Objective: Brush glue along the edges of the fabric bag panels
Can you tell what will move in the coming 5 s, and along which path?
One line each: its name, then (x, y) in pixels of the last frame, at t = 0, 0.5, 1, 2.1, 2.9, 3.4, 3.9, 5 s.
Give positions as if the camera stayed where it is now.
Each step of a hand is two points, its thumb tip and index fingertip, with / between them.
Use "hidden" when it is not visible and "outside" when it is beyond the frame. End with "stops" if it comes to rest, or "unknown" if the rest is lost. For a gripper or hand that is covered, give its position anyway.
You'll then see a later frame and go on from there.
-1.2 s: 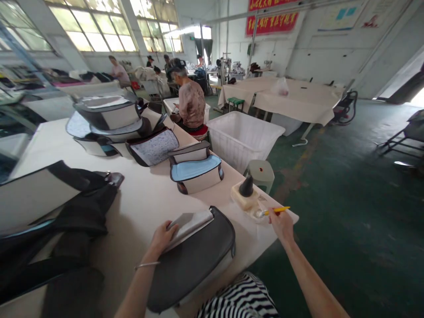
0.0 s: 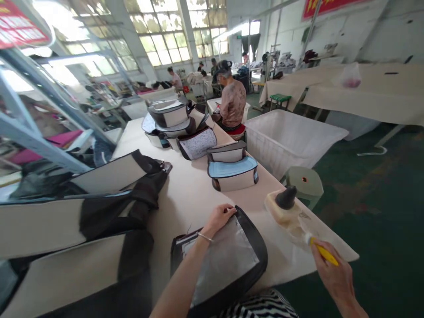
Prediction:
yellow-handled glue brush: (321, 250) hidden hidden (242, 225) (237, 200) (235, 204) (226, 198) (220, 196)
fabric bag with blue-striped side: (220, 262) (224, 261) (209, 245) (210, 248) (201, 249) (202, 246) (205, 247) (205, 248)
left hand: (236, 210)/(235, 212) (232, 211)/(233, 213) (227, 207)/(231, 210) (231, 208)/(234, 212) (201, 210)/(205, 213) (203, 218)/(202, 214) (207, 221)/(208, 213) (205, 224)/(204, 218)

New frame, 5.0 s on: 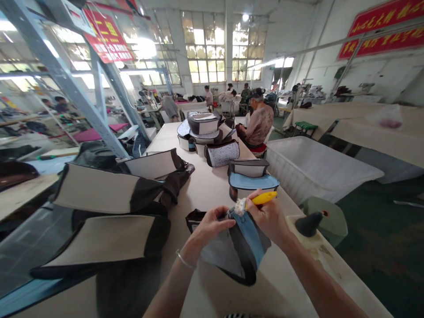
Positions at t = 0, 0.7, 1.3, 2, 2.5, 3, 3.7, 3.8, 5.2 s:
yellow-handled glue brush: (256, 201) (277, 203) (238, 209) (231, 222) (248, 215) (241, 222) (278, 227) (281, 221) (264, 205)
fabric bag with blue-striped side: (232, 246) (216, 251) (211, 265) (207, 267) (202, 268) (210, 262) (221, 257) (222, 257) (223, 248)
left hand: (235, 223)/(232, 219) (197, 221)/(200, 216) (187, 227)/(189, 223) (180, 229)/(181, 227) (161, 239)/(166, 243) (172, 238)/(179, 240) (247, 217)/(248, 219) (246, 219)/(249, 220) (239, 221)/(237, 215)
right hand: (252, 196)/(252, 201) (266, 198)/(265, 199) (227, 212)/(226, 210) (223, 218)/(224, 220) (242, 213)/(241, 212) (233, 223)/(237, 223) (268, 227)/(270, 224) (276, 223)/(273, 216) (255, 204)/(253, 203)

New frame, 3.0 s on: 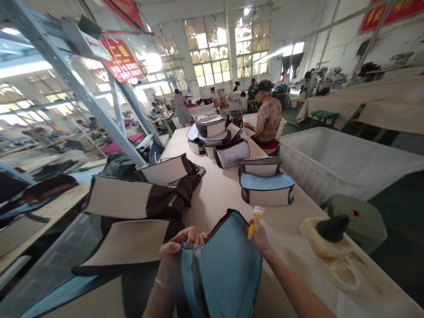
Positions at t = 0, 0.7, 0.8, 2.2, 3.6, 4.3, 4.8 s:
yellow-handled glue brush: (254, 224) (295, 231) (297, 226) (276, 209) (258, 208) (237, 221) (248, 229)
fabric bag with blue-striped side: (222, 267) (233, 261) (234, 261) (237, 253) (219, 266) (221, 272) (218, 256)
left hand: (181, 244)/(189, 245) (259, 220)/(260, 222) (258, 222)/(261, 223) (249, 226)/(248, 219) (198, 227)/(207, 216) (198, 230)/(209, 217) (192, 226)/(194, 231)
right hand: (246, 226)/(250, 226) (283, 231)/(285, 228) (291, 227)/(288, 219) (265, 208)/(263, 207) (247, 207)/(246, 208) (230, 218)/(229, 218) (238, 231)/(234, 228)

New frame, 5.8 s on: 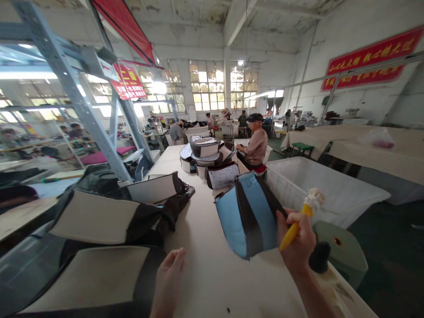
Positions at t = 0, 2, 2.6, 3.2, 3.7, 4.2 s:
yellow-handled glue brush: (299, 221) hidden (271, 257) (255, 248) (278, 237) (260, 230)
fabric bag with blue-striped side: (250, 216) (265, 204) stops
fabric bag with black sides and blue panel: (105, 219) (214, 304) (220, 310) outside (229, 294) (223, 298)
left hand: (185, 252)/(183, 256) (247, 309)/outside (236, 254)/(236, 255) (239, 261)/(242, 261) (225, 234)/(229, 237) (223, 248)/(224, 238)

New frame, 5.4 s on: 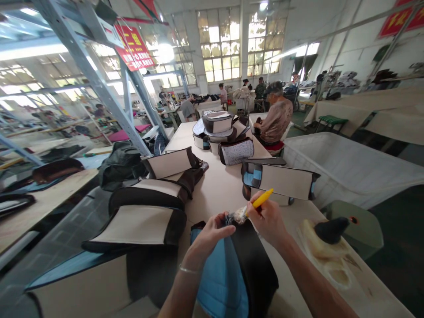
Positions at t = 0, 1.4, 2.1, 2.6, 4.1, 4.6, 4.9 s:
yellow-handled glue brush: (254, 205) (247, 212) (264, 202) (253, 197) (297, 229) (273, 220) (294, 222)
right hand: (253, 201)/(254, 204) (239, 212)/(239, 213) (249, 200)/(249, 204) (247, 202)/(244, 199) (292, 228)/(287, 223) (269, 220)/(269, 223) (285, 219)/(286, 221)

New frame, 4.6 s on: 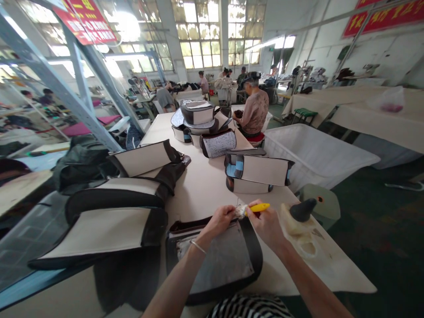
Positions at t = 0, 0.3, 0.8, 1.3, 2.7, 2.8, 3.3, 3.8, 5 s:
yellow-handled glue brush: (252, 208) (272, 208) (345, 251) (328, 254) (296, 215) (279, 207) (267, 208) (277, 197) (237, 202)
fabric bag with black sides and blue panel: (216, 257) (216, 255) (228, 234) (235, 228) (242, 231) (242, 230) (240, 233) (242, 232) (212, 243)
left hand: (238, 213)/(238, 219) (239, 211)/(238, 216) (244, 198)/(237, 204) (235, 196)/(229, 198) (245, 210)/(245, 204) (246, 209)/(245, 204) (250, 212)/(248, 208) (249, 212)/(248, 204) (189, 213)/(196, 204)
right hand: (248, 209)/(249, 212) (264, 206)/(264, 207) (340, 243)/(338, 249) (323, 249)/(321, 252) (282, 209)/(280, 207) (268, 204)/(268, 202) (258, 205)/(258, 203) (267, 194)/(267, 195) (229, 203)/(228, 202)

